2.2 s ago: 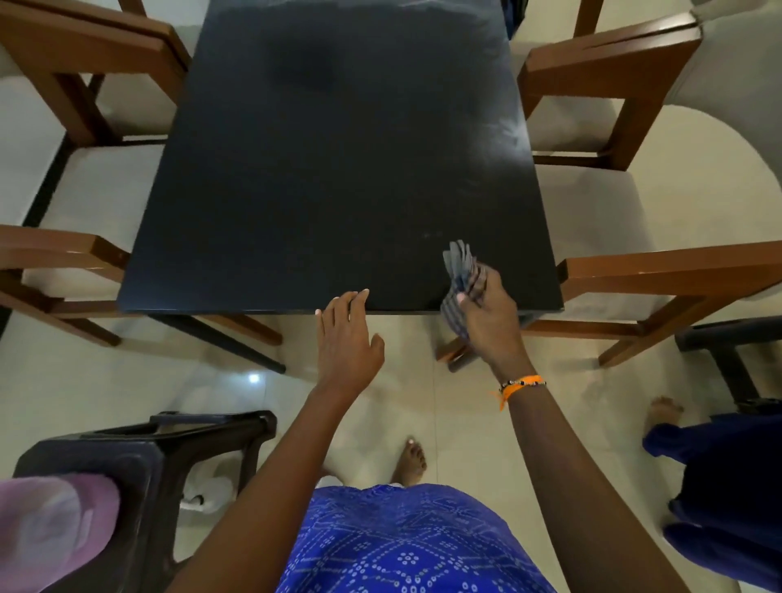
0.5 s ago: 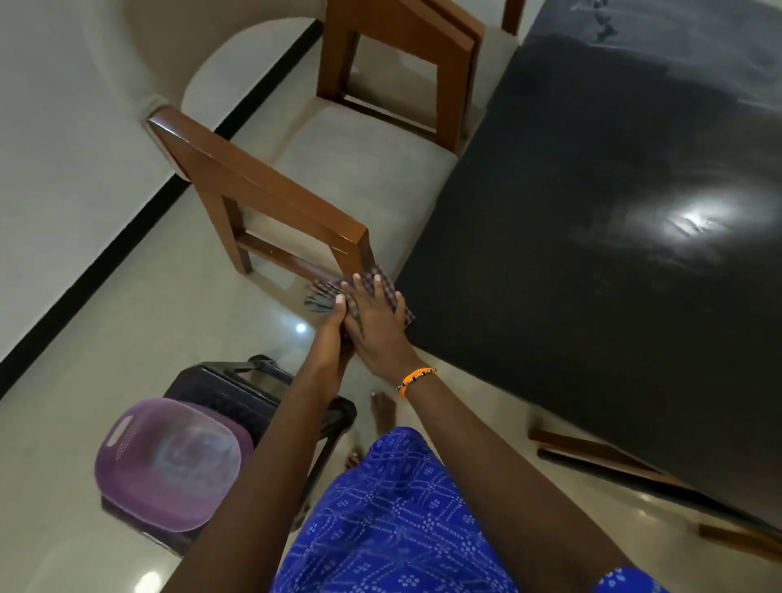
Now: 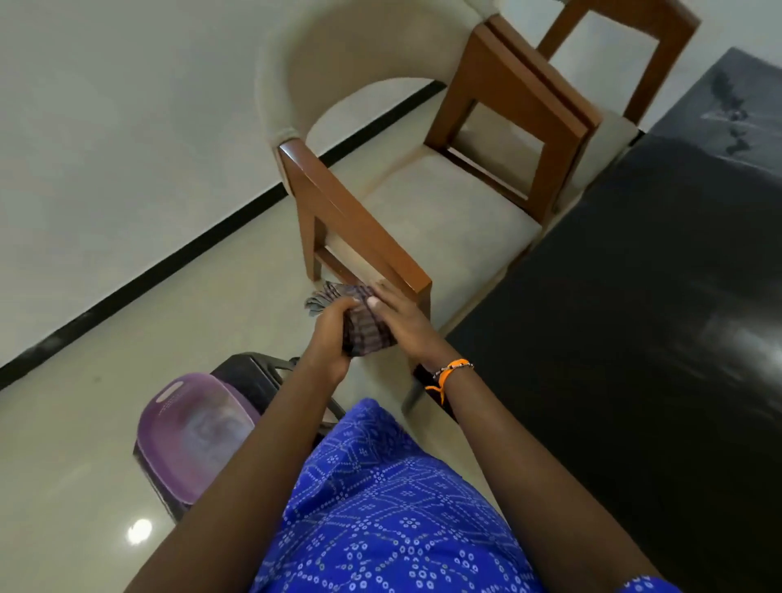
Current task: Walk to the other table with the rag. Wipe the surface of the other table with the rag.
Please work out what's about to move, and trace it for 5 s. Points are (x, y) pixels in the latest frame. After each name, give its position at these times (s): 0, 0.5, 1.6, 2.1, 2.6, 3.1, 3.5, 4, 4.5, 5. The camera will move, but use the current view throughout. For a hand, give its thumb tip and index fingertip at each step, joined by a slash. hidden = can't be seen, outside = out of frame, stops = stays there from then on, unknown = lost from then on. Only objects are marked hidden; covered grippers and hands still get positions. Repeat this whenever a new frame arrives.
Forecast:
checkered cloth rag: (359, 320) (317, 283) (173, 44) outside outside outside outside outside outside outside
left hand: (359, 301)/(375, 301) (299, 273)/(315, 273) (163, 44)/(161, 42) outside outside outside outside outside outside outside
right hand: (369, 300)/(370, 282) (328, 266)/(325, 253) (189, 44)/(192, 23) outside outside outside outside outside outside outside

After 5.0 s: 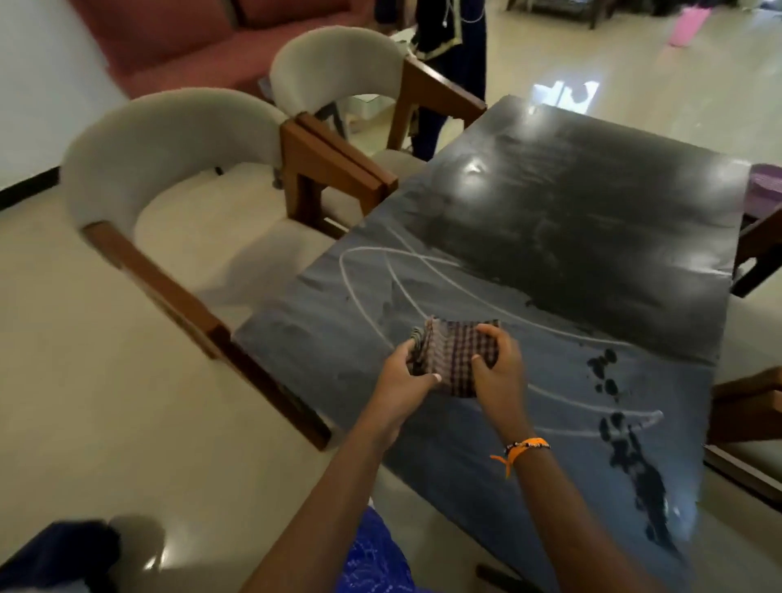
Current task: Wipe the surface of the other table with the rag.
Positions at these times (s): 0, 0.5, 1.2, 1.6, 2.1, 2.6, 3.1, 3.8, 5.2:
checkered cloth rag: (453, 356) (480, 246) (412, 211) (429, 175) (398, 190) (476, 256) (484, 252) (676, 316) (559, 316)
left hand: (437, 375)/(417, 337) (437, 258)/(432, 235) (370, 235)/(366, 216) (374, 225)/(373, 201) (352, 236)/(359, 210) (395, 257)/(396, 230) (402, 260)/(401, 231) (491, 310)/(504, 282) (454, 313)/(459, 274)
right hand: (479, 361)/(478, 329) (481, 253)/(513, 233) (387, 224)/(402, 201) (414, 182)/(424, 164) (379, 203)/(390, 184) (459, 268)/(479, 249) (458, 254)/(483, 243) (650, 312)/(679, 300) (526, 313)/(559, 297)

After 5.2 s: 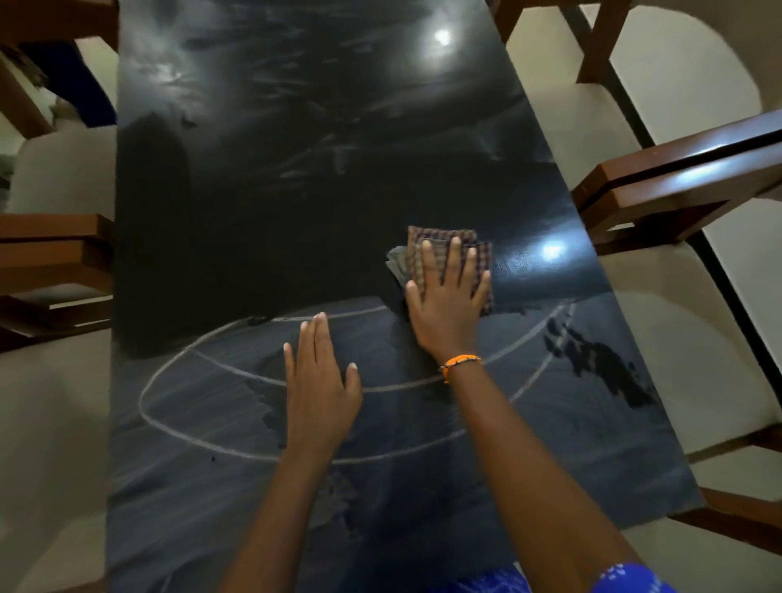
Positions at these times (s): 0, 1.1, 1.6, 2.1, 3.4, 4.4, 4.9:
checkered cloth rag: (444, 265) (379, 302) (129, 413) (387, 334) (307, 418) (559, 391) (408, 352)
left hand: (352, 359)/(318, 310) (124, 462)/(97, 429) (86, 510)/(92, 465) (87, 522)/(92, 481) (89, 581)/(70, 537) (328, 489)/(315, 432) (329, 493)/(305, 429)
right hand: (413, 285)/(429, 243) (356, 325)/(373, 281) (95, 471)/(89, 418) (366, 362)/(387, 317) (273, 452)/(284, 395) (505, 403)/(532, 355) (390, 391)/(378, 339)

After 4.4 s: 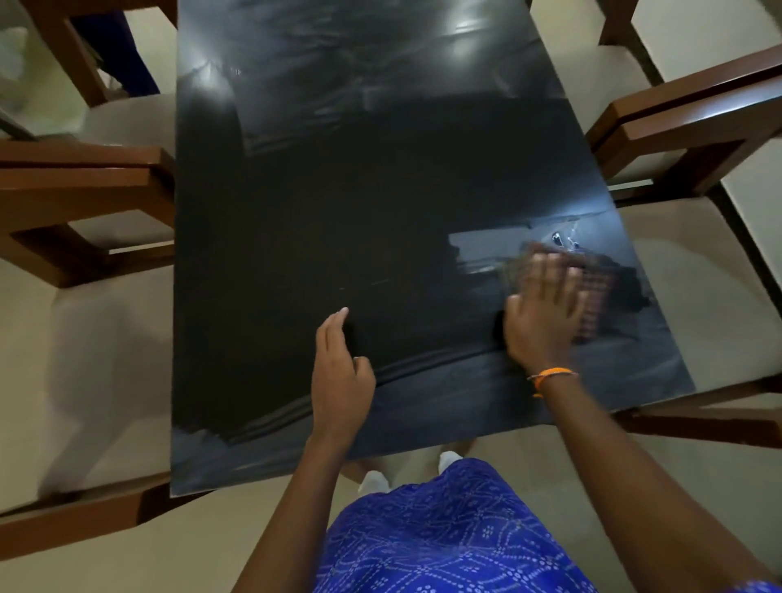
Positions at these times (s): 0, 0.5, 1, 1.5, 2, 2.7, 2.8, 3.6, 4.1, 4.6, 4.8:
checkered cloth rag: (562, 287) (426, 257) (556, 231) (524, 222) (617, 238) (538, 287) (487, 288) (221, 387) (365, 351) (239, 440) (358, 419)
left hand: (356, 355)/(345, 307) (357, 355)/(338, 301) (394, 333)/(368, 290) (475, 309)/(446, 268) (502, 323)/(483, 280) (425, 364)/(415, 317) (390, 381)/(377, 334) (172, 493)/(137, 458) (171, 495)/(163, 455) (181, 517)/(183, 485) (185, 520)/(185, 483)
right hand: (513, 301)/(539, 259) (409, 290)/(399, 245) (516, 240)/(543, 202) (501, 243)/(499, 204) (593, 245)/(606, 206) (502, 301)/(521, 257) (454, 304)/(469, 259) (197, 434)/(175, 393) (327, 371)/(344, 322) (227, 495)/(205, 451) (345, 455)/(329, 408)

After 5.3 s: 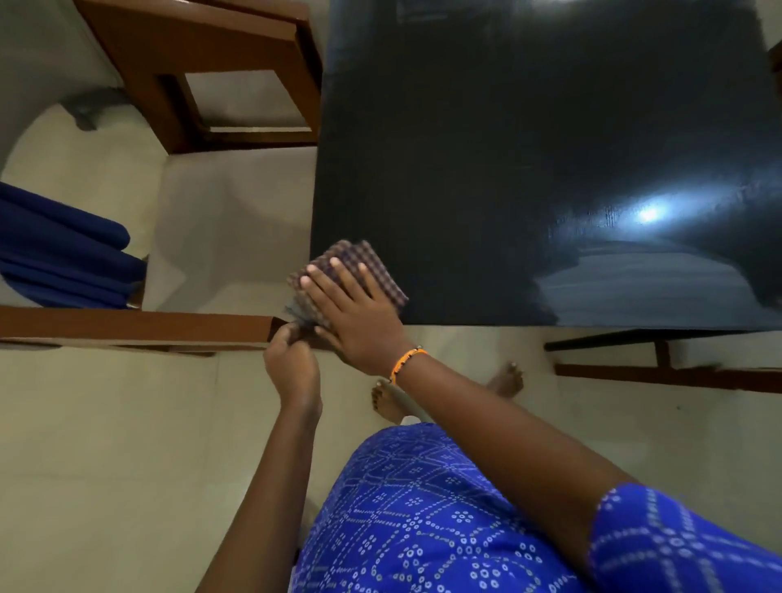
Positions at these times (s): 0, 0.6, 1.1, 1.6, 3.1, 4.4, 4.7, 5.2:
checkered cloth rag: (347, 284) (717, 295) (499, 265) outside (677, 132) (629, 320) (461, 319) (288, 346)
left hand: (303, 342)/(315, 319) (480, 303)/(479, 266) (463, 294)/(473, 253) (533, 297)/(537, 248) (642, 270)/(657, 214) (455, 327)/(443, 276) (345, 366)/(331, 321) (260, 430)/(247, 393)
right hand: (322, 326)/(314, 281) (684, 311)/(695, 270) (458, 299)/(464, 254) (748, 252)/(781, 222) (638, 151)/(651, 108) (605, 307)/(625, 335) (437, 310)/(472, 331) (275, 345)/(292, 346)

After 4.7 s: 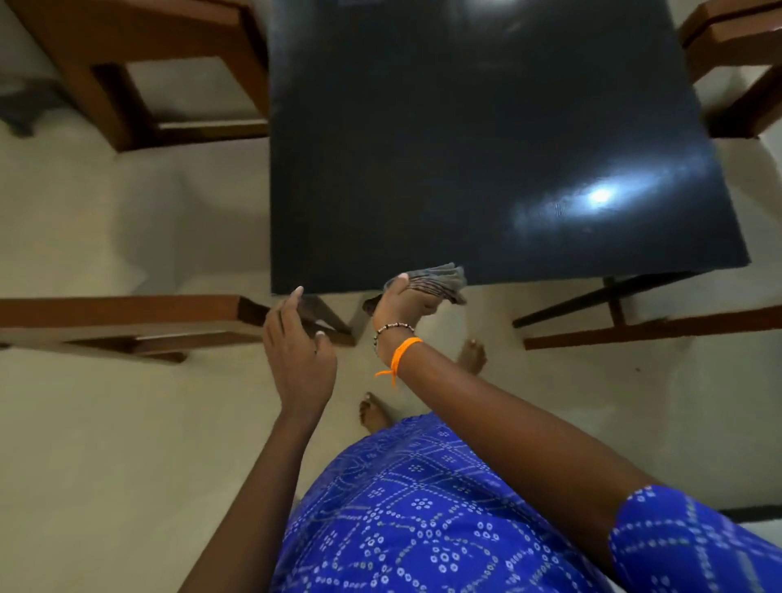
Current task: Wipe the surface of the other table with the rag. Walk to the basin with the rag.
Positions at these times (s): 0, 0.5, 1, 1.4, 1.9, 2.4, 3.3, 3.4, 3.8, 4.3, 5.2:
checkered cloth rag: (428, 284) (259, 323) (348, 333) (574, 367) outside outside outside outside outside outside outside
left hand: (317, 334)/(300, 290) (236, 406)/(219, 370) (366, 333)/(393, 335) (585, 366)/(590, 363) outside outside outside outside outside outside outside
right hand: (404, 276)/(439, 295) (245, 321)/(263, 324) (356, 371)/(356, 329) (612, 375)/(592, 372) outside outside outside outside outside outside outside

